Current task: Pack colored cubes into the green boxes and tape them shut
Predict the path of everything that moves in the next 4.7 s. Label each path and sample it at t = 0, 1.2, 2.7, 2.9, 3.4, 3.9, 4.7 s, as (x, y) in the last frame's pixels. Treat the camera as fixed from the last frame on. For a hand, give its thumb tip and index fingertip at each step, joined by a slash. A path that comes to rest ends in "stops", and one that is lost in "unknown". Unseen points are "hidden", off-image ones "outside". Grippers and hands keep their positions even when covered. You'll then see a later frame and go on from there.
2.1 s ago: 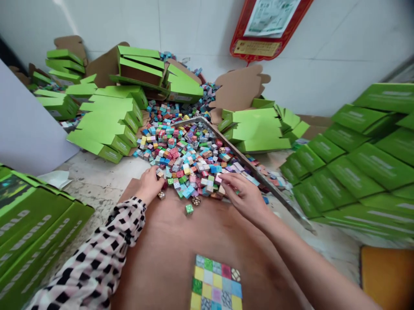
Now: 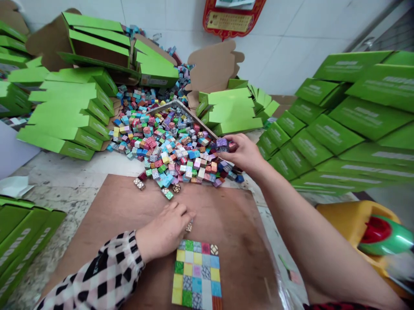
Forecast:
grey and white cube cluster: (223, 146) (204, 215) (197, 224) stops
purple cube: hidden (190, 202) (210, 231) stops
blue cube: hidden (241, 179) (241, 179) (239, 179) (227, 199) (213, 222) (209, 222)
left hand: (184, 227)/(197, 215) (189, 206)/(191, 203) (189, 232)/(192, 215) (189, 231)/(190, 213) (189, 232)/(191, 214) (188, 231)/(192, 215) (219, 174)/(227, 165)
right hand: (218, 156)/(218, 143) (205, 220)/(203, 216) (221, 215)/(217, 205) (237, 184)/(241, 176) (240, 187)/(235, 176) (218, 226)/(206, 216) (223, 175)/(229, 167)

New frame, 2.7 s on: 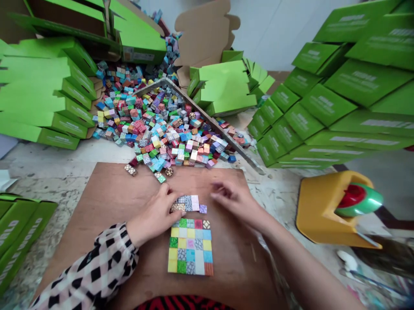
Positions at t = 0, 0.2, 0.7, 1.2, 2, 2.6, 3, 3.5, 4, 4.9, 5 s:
blue cube: (232, 158) (230, 159) (219, 177) (205, 200) stops
maroon, blue and pink cube strip: hidden hidden hidden hidden (223, 150) (221, 149) (223, 148) (226, 168) (216, 192) stops
left hand: (182, 211)/(185, 196) (183, 210)/(183, 194) (182, 211)/(184, 195) (182, 210)/(185, 196) (210, 154)/(219, 145) unknown
right hand: (212, 193)/(209, 185) (228, 163)/(232, 156) (231, 166)/(227, 156) (210, 203)/(198, 195) (215, 156)/(221, 148) (216, 156)/(222, 148) (218, 156)/(225, 145) (220, 174)/(223, 163) (240, 177)/(237, 163) (218, 177)/(217, 161) (218, 179)/(217, 162)

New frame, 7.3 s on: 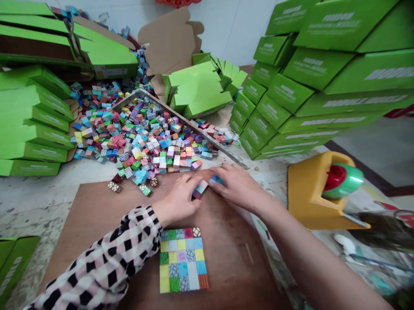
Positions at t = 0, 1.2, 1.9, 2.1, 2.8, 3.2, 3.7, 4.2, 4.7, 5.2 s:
maroon, blue and pink cube strip: (200, 189) (195, 192) (195, 192) (191, 187) (195, 191) (194, 192) (186, 190) (175, 195) (176, 198) (181, 198)
blue and grey cube cluster: (217, 180) (212, 191) hidden hidden (212, 190) (217, 187) (218, 186) (218, 186) hidden hidden
orange and pink cube pair: hidden (196, 165) (194, 175) (182, 185) hidden hidden (179, 191) (168, 195) (166, 199) hidden
left hand: (196, 199)/(204, 180) (190, 201)/(184, 194) (183, 197)/(185, 180) (170, 194)/(176, 177) (193, 199)/(194, 182) (190, 199)/(192, 182) (160, 215)/(167, 199) (167, 218)/(169, 194) (172, 221)/(169, 189) (179, 220)/(178, 191)
right hand: (211, 183)/(208, 173) (197, 171)/(197, 164) (193, 182)/(189, 172) (184, 191)/(177, 181) (212, 196)/(204, 183) (214, 193)/(210, 175) (194, 194)/(191, 189) (181, 195)/(177, 192) (200, 191)/(193, 183) (204, 179)/(203, 174)

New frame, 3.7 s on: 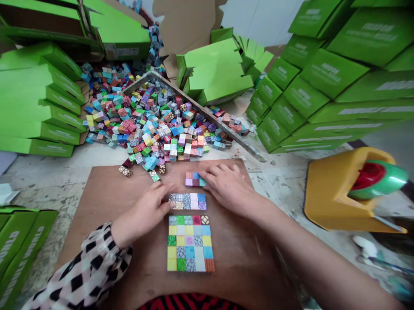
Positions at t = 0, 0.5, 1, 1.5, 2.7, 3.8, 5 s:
maroon, blue and pink cube strip: (195, 179) (185, 183) (186, 186) (191, 186) stops
orange and pink cube pair: (189, 179) (177, 182) (175, 186) hidden hidden hidden hidden
left hand: (169, 201)/(176, 186) (176, 204)/(178, 182) (181, 208)/(179, 176) (187, 207)/(187, 179) (188, 206)/(190, 178) (188, 206)/(195, 181) (186, 193)/(188, 178)
right hand: (205, 183)/(201, 178) (191, 183)/(186, 180) (211, 180)/(204, 172) (216, 169)/(214, 163) (200, 182)/(191, 180) (211, 188)/(205, 188) (183, 156)/(183, 153)

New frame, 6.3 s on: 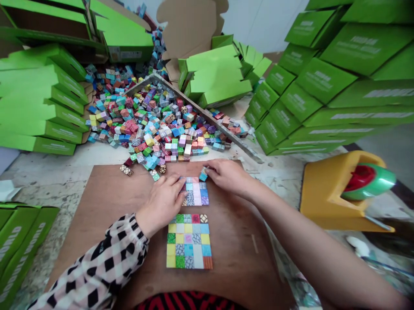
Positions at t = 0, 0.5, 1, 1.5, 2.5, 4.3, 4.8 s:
teal cube: (203, 176) (203, 177) (203, 179) (202, 179) (207, 184) hidden hidden
left hand: (186, 191)/(186, 179) (197, 202)/(197, 182) (205, 197)/(203, 180) (176, 206)/(179, 177) (166, 227)/(164, 204) (65, 165)/(68, 159) unknown
right hand: (206, 170)/(201, 170) (203, 170)/(199, 170) (201, 168)/(202, 168) (207, 199)/(199, 176) (180, 269)/(172, 241) unknown

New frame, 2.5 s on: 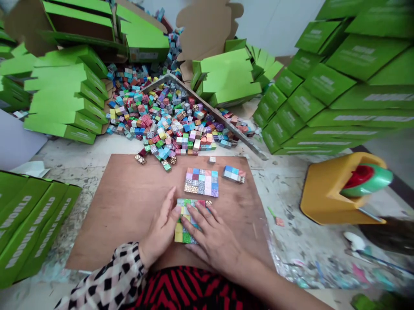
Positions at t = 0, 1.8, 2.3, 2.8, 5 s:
L-shaped metal ruler: (210, 108) (210, 108) (210, 108) (210, 108) (97, 67)
left hand: (176, 207)/(174, 189) (93, 149)/(94, 144) unknown

